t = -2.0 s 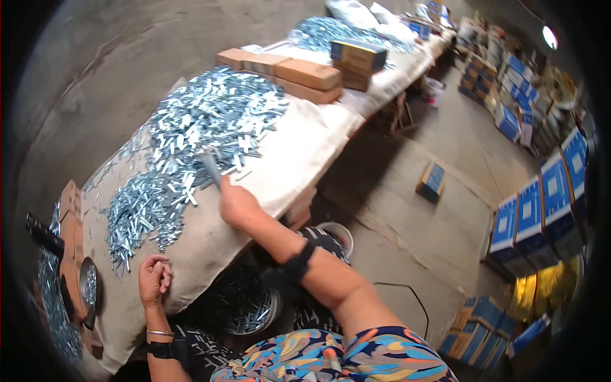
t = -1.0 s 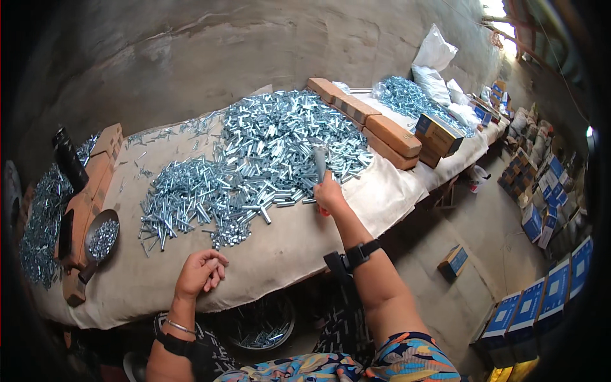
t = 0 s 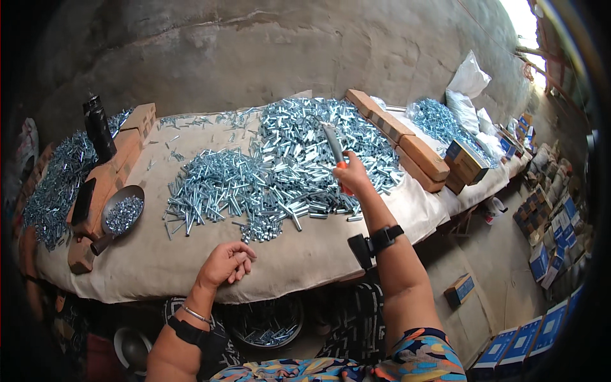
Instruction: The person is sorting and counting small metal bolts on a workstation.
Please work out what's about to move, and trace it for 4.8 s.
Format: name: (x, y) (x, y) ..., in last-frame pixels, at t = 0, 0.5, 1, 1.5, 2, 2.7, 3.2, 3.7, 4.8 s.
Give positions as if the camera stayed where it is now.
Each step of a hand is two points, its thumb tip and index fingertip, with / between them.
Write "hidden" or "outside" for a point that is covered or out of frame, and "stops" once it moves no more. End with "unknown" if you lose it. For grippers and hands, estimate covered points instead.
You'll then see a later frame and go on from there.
hand rake with gray and orange handle: (338, 155) (328, 145) (331, 163) (335, 200) (344, 209) (339, 191) (340, 191) (338, 195) (335, 182)
left hand: (246, 254)/(252, 258) (247, 260)/(254, 263) (246, 257)/(254, 260) (247, 253)/(254, 255) (242, 249)/(249, 250) (239, 247)/(246, 249) (240, 249)/(247, 250) (201, 230)/(207, 227) (172, 216)/(169, 202)
right hand: (334, 172)/(343, 157) (326, 156)/(331, 148) (334, 178)/(337, 177) (342, 222)/(344, 207) (350, 236)/(357, 214) (336, 213)/(345, 194) (344, 211)/(352, 195) (323, 221)/(322, 203) (339, 201)/(347, 193)

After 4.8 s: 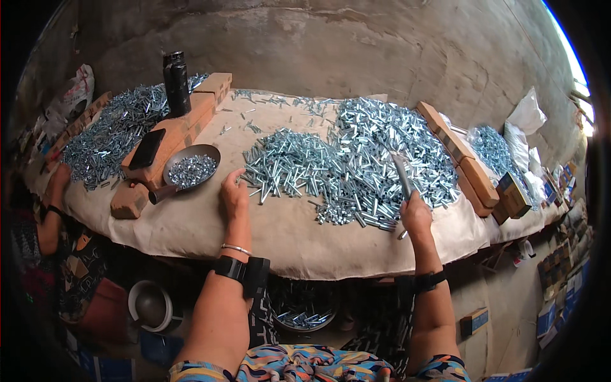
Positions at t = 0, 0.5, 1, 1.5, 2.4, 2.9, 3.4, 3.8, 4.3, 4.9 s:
hand rake with gray and orange handle: (406, 185) (324, 172) (313, 180) (321, 215) (409, 193) stops
handful of small metal bolts: hidden hidden hidden hidden hidden hidden hidden hidden (271, 220) (279, 232)
left hand: (239, 183)/(240, 170) (262, 180)/(259, 166) (265, 182)/(261, 168) (266, 208)/(263, 192) (255, 213)/(257, 196) (264, 228)/(261, 219) (269, 228)/(265, 225) (282, 216)/(283, 213) (270, 216)/(273, 219) (282, 226)/(285, 230)
right hand: (405, 203)/(412, 198) (325, 197)/(336, 178) (317, 208)/(327, 189) (330, 248)/(336, 222) (408, 210)/(419, 192) (339, 228)/(339, 213) (320, 239)/(317, 229) (329, 222)/(326, 214) (310, 224)/(307, 212) (301, 226)/(302, 220)

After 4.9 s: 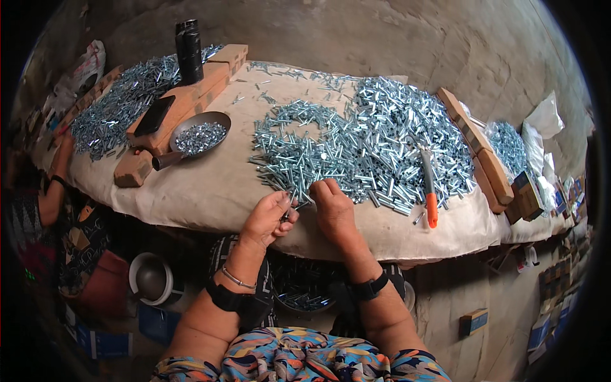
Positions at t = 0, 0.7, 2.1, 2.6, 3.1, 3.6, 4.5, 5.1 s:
handful of small metal bolts: (287, 205) (272, 207) (277, 207) (280, 205) (283, 204) (296, 197) (304, 188) (303, 187)
left hand: (292, 199)/(295, 203) (276, 203)/(281, 210) (284, 207)/(288, 214) (288, 221)/(287, 208) (290, 209)/(293, 207) (299, 199)/(304, 199) (308, 188)/(314, 195) (303, 178)/(309, 187)
right hand: (312, 201)/(313, 194) (300, 211)/(299, 202) (312, 207)/(308, 201) (325, 202)/(323, 195) (324, 200)/(321, 190) (311, 206)/(314, 193) (323, 192)/(320, 188) (311, 207)/(309, 205)

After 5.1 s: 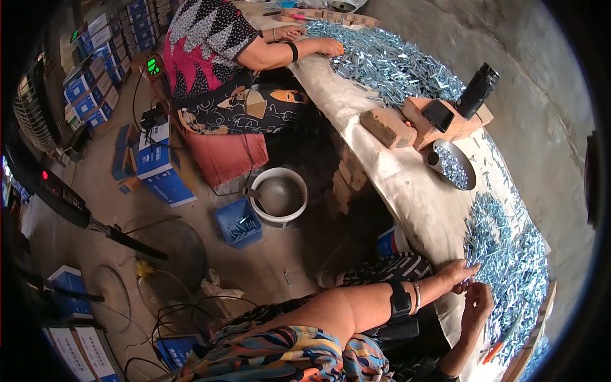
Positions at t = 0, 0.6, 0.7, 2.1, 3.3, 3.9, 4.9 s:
handful of small metal bolts: (472, 269) hidden hidden outside (428, 381) hidden (481, 283)
left hand: (478, 265)/(473, 273) (478, 308)/(477, 308) (477, 315)/(476, 313) outside outside/(414, 380) (412, 372)/(417, 366) (480, 294)/(473, 296)
right hand: (472, 289)/(472, 287) (505, 233)/(504, 236) (506, 230)/(505, 233) outside (463, 370)/(467, 367) (481, 341)/(486, 336) (522, 270)/(520, 269)

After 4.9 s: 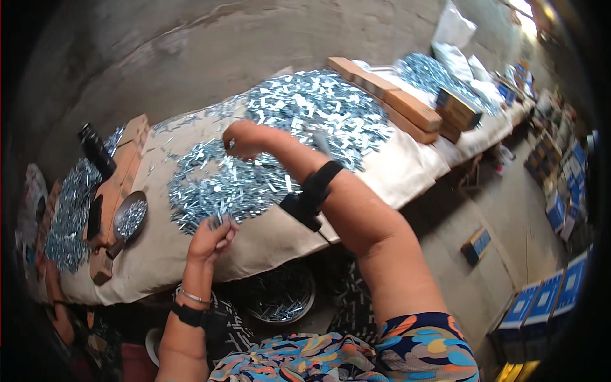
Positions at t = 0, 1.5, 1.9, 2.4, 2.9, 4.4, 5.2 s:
handful of small metal bolts: (219, 223) (233, 224) (233, 223) (234, 220) (230, 220) (201, 233) (229, 213)
left hand: (231, 225)/(235, 230) (243, 228)/(246, 227) (243, 225)/(247, 230) (242, 223)/(246, 227) (240, 221)/(244, 225) (207, 228)/(211, 233) (229, 219)/(234, 220)
right hand: (230, 154)/(231, 155) (309, 119)/(309, 114) (310, 118)/(316, 106) (292, 136)/(291, 126) (258, 193)/(253, 188) (223, 238)/(218, 231) (263, 204)/(263, 197)

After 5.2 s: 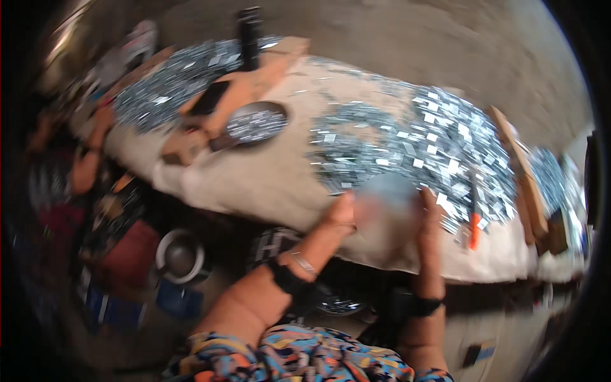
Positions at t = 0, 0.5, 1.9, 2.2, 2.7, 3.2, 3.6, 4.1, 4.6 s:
handful of small metal bolts: (375, 190) (396, 190) (399, 189) (390, 197) (375, 194) (359, 176) hidden hidden hidden
left hand: (375, 197)/(376, 201) (396, 203)/(398, 196) (401, 204)/(402, 187) (395, 215)/(398, 202) (381, 209)/(382, 199) (370, 192)/(365, 170) (328, 178)/(326, 160) (332, 168)/(328, 152) (367, 169)/(366, 156)
right hand: (409, 205)/(413, 198) (439, 205)/(439, 191) (419, 190)/(420, 179) (399, 198)/(403, 198) (412, 179)/(416, 185) (411, 183)/(416, 176) (376, 153)/(378, 144) (364, 138)/(365, 128) (384, 147)/(384, 137)

